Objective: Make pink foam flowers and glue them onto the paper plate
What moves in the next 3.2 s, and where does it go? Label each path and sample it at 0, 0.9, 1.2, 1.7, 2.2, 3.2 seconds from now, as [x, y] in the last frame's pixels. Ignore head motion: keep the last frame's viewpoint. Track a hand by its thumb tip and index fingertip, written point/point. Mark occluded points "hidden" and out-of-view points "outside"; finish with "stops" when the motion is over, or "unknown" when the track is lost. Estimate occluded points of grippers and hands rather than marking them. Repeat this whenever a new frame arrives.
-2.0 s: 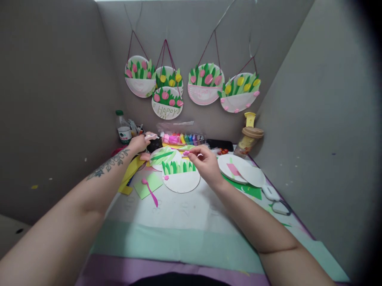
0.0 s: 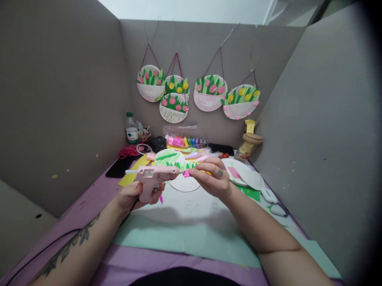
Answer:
pink hot glue gun: [152, 178] [153, 178] [151, 176] [151, 178] [152, 177] [132, 155]
small pink foam flower: [186, 174] [187, 173] [186, 174] [187, 170] [192, 161] [177, 184]
left hand: [143, 186]/[161, 180] [142, 185]/[162, 180] [141, 184]/[162, 176] [141, 186]/[161, 176] [144, 182]/[158, 176] [130, 158]/[138, 156]
right hand: [194, 172]/[188, 174] [195, 172]/[189, 172] [194, 172]/[188, 173] [194, 169]/[190, 170] [196, 162]/[193, 161] [180, 184]/[179, 186]

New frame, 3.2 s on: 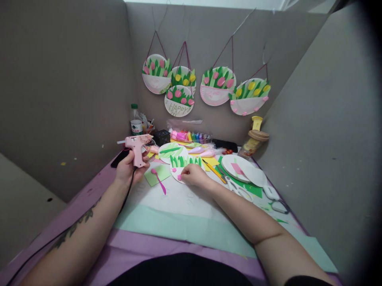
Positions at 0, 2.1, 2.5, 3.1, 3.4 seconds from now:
right hand: [183, 177]/[182, 179] [182, 179]/[182, 182] [184, 178]/[179, 180] [174, 182]/[173, 183] [177, 171]/[174, 172]

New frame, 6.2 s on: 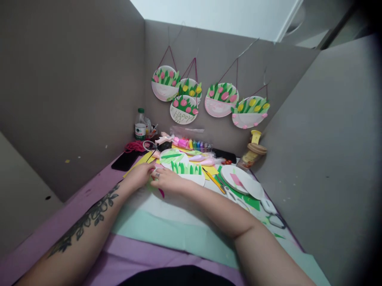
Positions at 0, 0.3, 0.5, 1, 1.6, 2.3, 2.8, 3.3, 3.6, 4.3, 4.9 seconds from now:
magenta plastic sculpting tool: [161, 192] [160, 192] [155, 195] [179, 156] [169, 181] [164, 186] [164, 185] [163, 185] [162, 184] [166, 187] [164, 182]
small lump of pink foam clay: hidden hidden hidden [153, 175] [159, 185] [158, 183] [159, 183] [158, 183] [159, 182] [159, 183] [155, 180]
left hand: [153, 171]/[158, 170] [148, 166]/[149, 168] [148, 167]/[149, 169] [154, 174]/[155, 177] [160, 185]/[158, 184] [159, 184]/[158, 185] [159, 184]/[157, 186] [159, 184]/[157, 187] [159, 184]/[158, 187] [160, 183]/[156, 186] [156, 180]/[156, 181]
right hand: [157, 187]/[155, 186] [157, 182]/[158, 185] [159, 185]/[159, 188] [187, 160]/[185, 159] [176, 187]/[175, 187] [171, 191]/[170, 190] [171, 192]/[170, 189] [170, 192]/[168, 189] [170, 192]/[166, 188] [176, 195]/[170, 192] [164, 187]/[166, 187]

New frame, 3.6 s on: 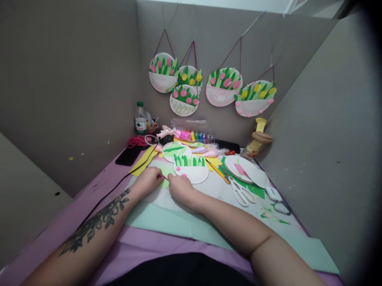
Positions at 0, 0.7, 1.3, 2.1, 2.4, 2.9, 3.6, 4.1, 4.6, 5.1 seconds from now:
magenta plastic sculpting tool: [165, 177] [169, 180] [167, 175] [172, 182] [171, 183] [171, 183] [171, 183] [171, 183] hidden hidden
small lump of pink foam clay: [162, 176] [161, 177] [157, 174] [167, 175] [178, 166] [179, 168] [171, 175] [170, 175] hidden hidden
left hand: [163, 177]/[161, 180] [163, 177]/[160, 180] [159, 174]/[159, 175] [168, 175]/[167, 176] [163, 170]/[163, 167] [161, 174]/[162, 175] [173, 175]/[170, 181] [173, 175]/[171, 179] unknown
right hand: [173, 184]/[170, 181] [179, 187]/[174, 184] [168, 180]/[169, 180] [172, 174]/[171, 176] [180, 163]/[179, 167] [180, 165]/[179, 167] [171, 173]/[174, 178] [170, 174]/[173, 177] [165, 178]/[160, 177] [160, 185]/[155, 179]

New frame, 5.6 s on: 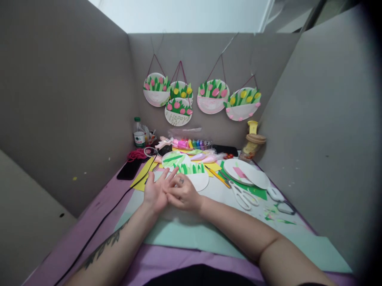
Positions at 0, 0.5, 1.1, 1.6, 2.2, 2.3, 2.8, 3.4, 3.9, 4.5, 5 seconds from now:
right hand: [166, 194]/[161, 193] [163, 199]/[158, 195] [164, 202]/[158, 196] [163, 201]/[158, 191] [162, 200]/[158, 188] [161, 202]/[158, 192] [160, 203]/[157, 189] [161, 204]/[157, 194] [162, 200]/[158, 194] [162, 201]/[158, 191] [160, 204]/[157, 192]

